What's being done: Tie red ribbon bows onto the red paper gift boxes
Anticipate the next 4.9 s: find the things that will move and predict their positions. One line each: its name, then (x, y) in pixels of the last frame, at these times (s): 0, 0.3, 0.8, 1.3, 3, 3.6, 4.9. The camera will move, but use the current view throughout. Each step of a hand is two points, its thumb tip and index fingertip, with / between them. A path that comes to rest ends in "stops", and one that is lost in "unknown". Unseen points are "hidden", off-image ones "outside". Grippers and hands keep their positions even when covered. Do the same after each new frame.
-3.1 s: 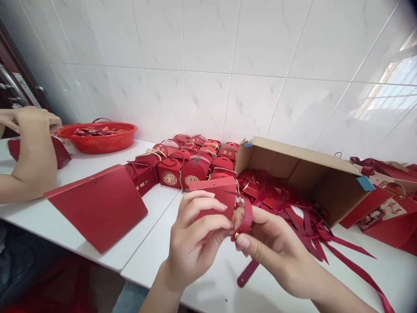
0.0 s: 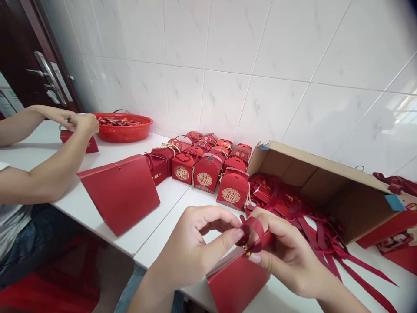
plain red paper gift pouch: (237, 276) (238, 276) (234, 247) (243, 237) (331, 162) outside hidden
dark red handle strap: (254, 231) (254, 231) (267, 249) (282, 281) outside hidden hidden
small gold fastener: (248, 254) (248, 252) (247, 230) hidden (413, 151) hidden hidden
small gold fastener: hidden hidden hidden hidden (282, 242) (282, 242) (273, 229)
left hand: (242, 233)/(248, 239) (242, 232)/(246, 241) (240, 244)/(251, 231) (255, 256)/(264, 241) (233, 196)/(225, 175) (246, 198)/(236, 183) (244, 225)/(253, 229)
right hand: (249, 256)/(257, 255) (249, 255)/(260, 254) (262, 237)/(248, 235) (273, 247)/(261, 256) (408, 160)/(394, 170) outside (280, 233)/(275, 232)

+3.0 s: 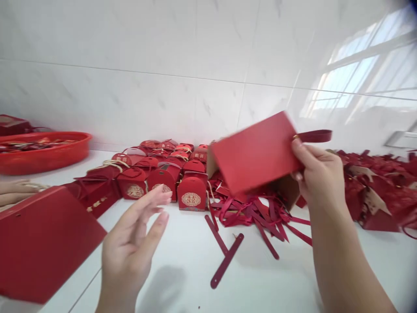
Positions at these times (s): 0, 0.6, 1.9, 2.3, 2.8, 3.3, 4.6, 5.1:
plain red paper gift pouch: (256, 154) outside hidden hidden hidden hidden hidden hidden
plain red paper gift pouch: (44, 242) (44, 242) (44, 242) (44, 242) (44, 242) (44, 242) (44, 242) (86, 229)
dark red handle strap: (216, 235) (216, 235) (216, 235) (210, 246) (204, 210) (207, 214) (192, 234) (180, 294)
small gold fastener: (235, 236) (235, 236) (225, 226) (230, 223) (217, 214) (210, 217) (210, 226) (211, 261)
left hand: (168, 211)/(160, 190) (185, 207)/(177, 194) (200, 232)/(210, 232) (206, 246)/(208, 252) (208, 214)/(209, 212) (209, 219)/(214, 215) (145, 207)/(134, 195) (67, 213)/outside
right hand: (293, 144)/(290, 152) (317, 153)/(331, 143) (232, 227)/(228, 227) (233, 229)/(233, 225) (217, 223)/(221, 219) (211, 222)/(215, 218) (217, 229)/(216, 238) (223, 275)/(215, 291)

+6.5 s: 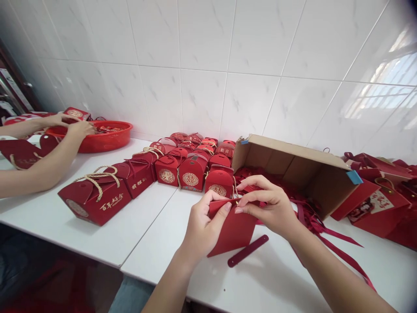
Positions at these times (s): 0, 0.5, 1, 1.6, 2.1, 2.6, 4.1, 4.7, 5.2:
plain red paper gift pouch: (232, 228) (236, 222) (215, 246) (219, 239) (227, 237) (231, 236) (233, 230) (237, 233) (326, 134)
dark red handle strap: (214, 218) (217, 206) (193, 248) (208, 248) (216, 242) (223, 224) (225, 199) (229, 203) (411, 135)
small gold fastener: (235, 203) (232, 220) (228, 247) (227, 237) hidden hidden hidden hidden hidden
left hand: (231, 203)/(228, 209) (220, 210)/(214, 201) (176, 219)/(140, 212) (222, 234)/(235, 234) (228, 231)/(242, 227) (223, 225)/(231, 215) (228, 204)/(223, 195) (233, 207)/(224, 198) (222, 201)/(211, 181)
right hand: (236, 208)/(240, 209) (237, 192)/(250, 198) (229, 259)/(248, 264) (227, 251)/(242, 255) (229, 245)/(246, 250) (230, 219)/(237, 215) (229, 209)/(234, 202) (232, 219)/(241, 208) (370, 134)/(359, 150)

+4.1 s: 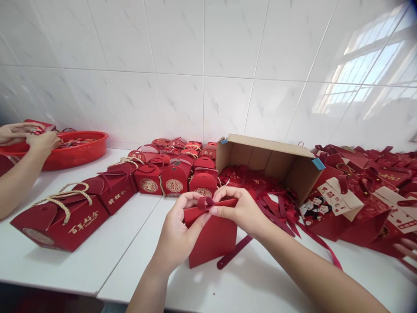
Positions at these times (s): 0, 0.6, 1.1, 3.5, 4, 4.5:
plain red paper gift pouch: (212, 235) (217, 236) (294, 131) hidden hidden hidden
dark red handle strap: (205, 203) (209, 208) (353, 129) hidden hidden hidden
red gift box with rope handles: (61, 222) (61, 222) (61, 222) hidden hidden (187, 223)
red satin ribbon: hidden hidden hidden (235, 203) (250, 180) (252, 176)
left hand: (209, 209)/(204, 200) (214, 211)/(205, 203) (202, 206)/(189, 187) unknown
right hand: (208, 213)/(214, 205) (211, 223)/(221, 211) (324, 130)/(319, 144) (236, 191)/(245, 198) (249, 169)/(252, 179) (251, 174)/(255, 183)

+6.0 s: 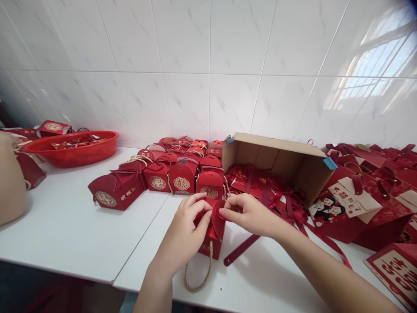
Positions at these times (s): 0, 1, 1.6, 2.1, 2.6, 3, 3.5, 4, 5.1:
red gift box with rope handles: (210, 230) (220, 230) (233, 239) (233, 240) (234, 240) (234, 241) (234, 235) (219, 230) (222, 230)
red satin ribbon: (222, 211) (256, 235) (238, 251) (237, 251) (237, 252) (236, 252) (211, 200) (233, 217) (222, 209)
left hand: (208, 211)/(214, 218) (206, 199)/(205, 199) (215, 204)/(215, 202) (212, 200)/(212, 212) (212, 199)/(212, 209) (218, 201)/(216, 210) (144, 187)/(146, 192) (212, 207)/(208, 206) (175, 199)/(175, 208)
right hand: (219, 212)/(230, 222) (318, 190)/(300, 209) (219, 208)/(227, 221) (219, 209)/(221, 218) (222, 208)/(226, 222) (219, 207)/(222, 219) (253, 205)/(253, 210) (242, 226)/(257, 227) (265, 194)/(258, 182)

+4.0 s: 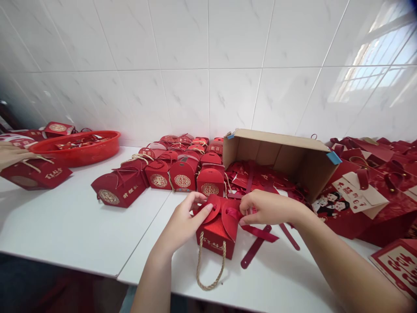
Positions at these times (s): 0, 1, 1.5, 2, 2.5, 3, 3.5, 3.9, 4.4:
red satin ribbon: (233, 213) (221, 205) (221, 203) (219, 202) (224, 203) (223, 203) (223, 204) (214, 219) (209, 225)
left hand: (212, 204)/(208, 202) (174, 196)/(175, 205) unknown
right hand: (242, 222)/(257, 223) (264, 190)/(258, 178) (269, 201)/(264, 193) (262, 169)/(259, 168) (277, 146)/(265, 152) (256, 131)/(252, 147) (268, 127)/(261, 138) (266, 134)/(259, 147) (235, 151)/(232, 155)

